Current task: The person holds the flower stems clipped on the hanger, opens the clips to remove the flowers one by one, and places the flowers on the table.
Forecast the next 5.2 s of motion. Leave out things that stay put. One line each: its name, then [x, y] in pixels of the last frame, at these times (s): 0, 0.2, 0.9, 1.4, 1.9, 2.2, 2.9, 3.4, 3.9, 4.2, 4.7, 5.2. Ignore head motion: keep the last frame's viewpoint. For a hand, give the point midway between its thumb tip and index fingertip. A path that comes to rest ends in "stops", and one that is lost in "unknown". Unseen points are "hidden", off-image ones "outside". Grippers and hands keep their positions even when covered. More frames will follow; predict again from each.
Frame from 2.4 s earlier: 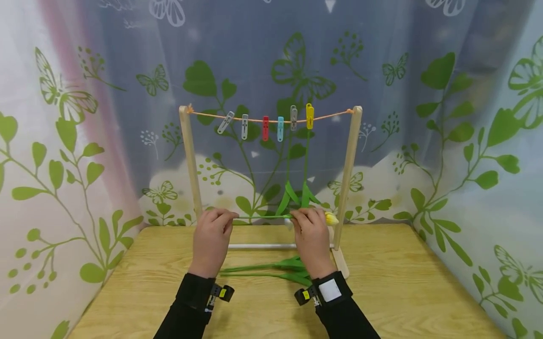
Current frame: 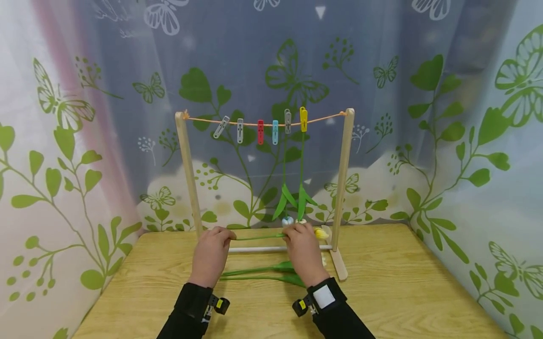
yellow tulip: [277, 235] [277, 240] [275, 251] [276, 257] [276, 261] [276, 262] [276, 264] [277, 263] [270, 266] stops
left hand: [235, 236] [236, 239] [236, 249] [236, 253] [234, 257] [234, 259] [235, 261] [235, 261] [241, 258] [243, 255] [251, 247] [274, 209]
right hand: [282, 232] [282, 236] [280, 249] [281, 253] [281, 255] [281, 256] [283, 257] [281, 258] [272, 251] stops

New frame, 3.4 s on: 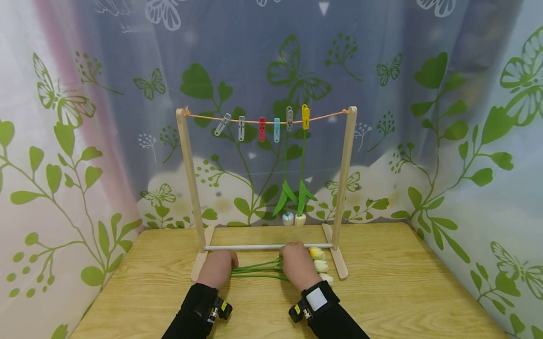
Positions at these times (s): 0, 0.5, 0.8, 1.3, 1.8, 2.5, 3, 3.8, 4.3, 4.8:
left hand: [236, 259] [241, 256] [244, 253] [252, 245] [275, 207] [288, 166] [287, 148] [288, 138] stops
right hand: [281, 256] [272, 249] [272, 248] [273, 247] [273, 247] [273, 248] [271, 250] [271, 252] stops

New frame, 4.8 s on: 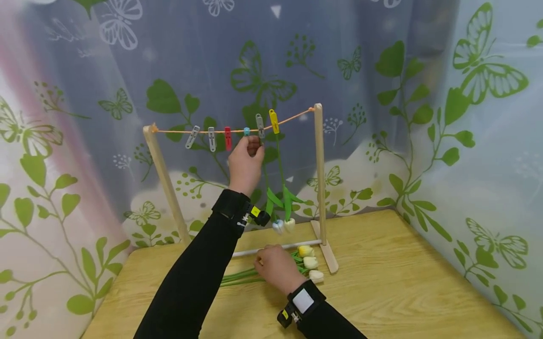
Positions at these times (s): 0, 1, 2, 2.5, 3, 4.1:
pale blue tulip: [269, 189] [268, 195] [266, 200] stops
gray clothespin: [260, 125] [260, 125] [260, 125] [258, 135] stops
left hand: [263, 145] [264, 150] [264, 152] [264, 154] [264, 155] [264, 161]
right hand: [258, 259] [275, 237] [265, 139] [262, 125] [258, 129] [256, 133]

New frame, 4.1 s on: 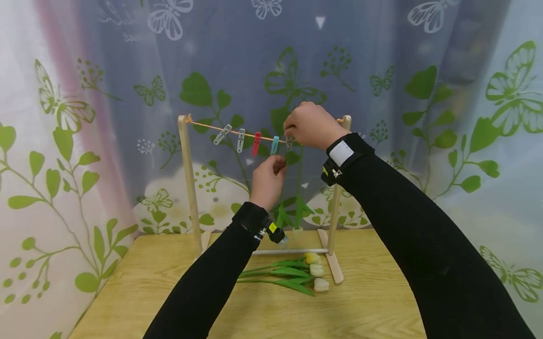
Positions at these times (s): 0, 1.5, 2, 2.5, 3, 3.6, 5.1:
left hand: [286, 164] [282, 160] [275, 163] [271, 168] [267, 172] [258, 173] [246, 211]
right hand: [284, 135] [289, 135] [283, 168] [277, 193] [277, 204] [282, 208] [287, 210]

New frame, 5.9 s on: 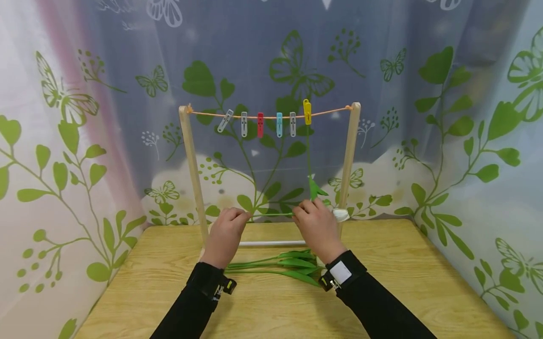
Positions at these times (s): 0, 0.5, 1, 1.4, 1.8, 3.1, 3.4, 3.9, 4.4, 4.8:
pale blue tulip: [290, 215] [289, 219] [288, 223] [288, 224] [288, 228] [289, 232] [288, 235] [286, 240] [284, 245] [284, 249]
left hand: [252, 216] [251, 220] [249, 223] [248, 225] [248, 227] [250, 231] [251, 234] [251, 237] [250, 243] [250, 247]
right hand: [292, 212] [293, 217] [290, 220] [290, 223] [289, 226] [290, 229] [290, 233] [288, 238] [286, 244] [286, 247]

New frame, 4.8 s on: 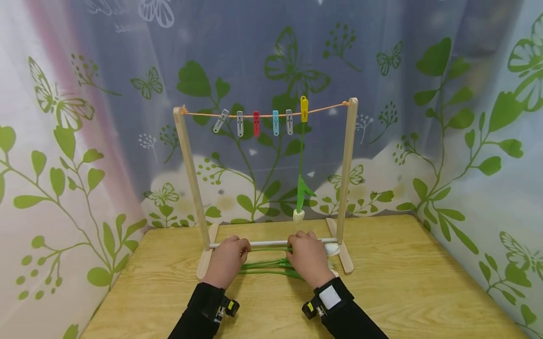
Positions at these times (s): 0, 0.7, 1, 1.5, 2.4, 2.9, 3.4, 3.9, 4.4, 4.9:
pale blue tulip: [284, 249] [283, 257] [283, 262] stops
left hand: [250, 248] [250, 256] [250, 260] [251, 262] [252, 258] [254, 257] [256, 255] [258, 249] [264, 233] [270, 224]
right hand: [287, 247] [286, 254] [287, 257] [288, 259] [283, 251] [283, 248] [285, 245] stops

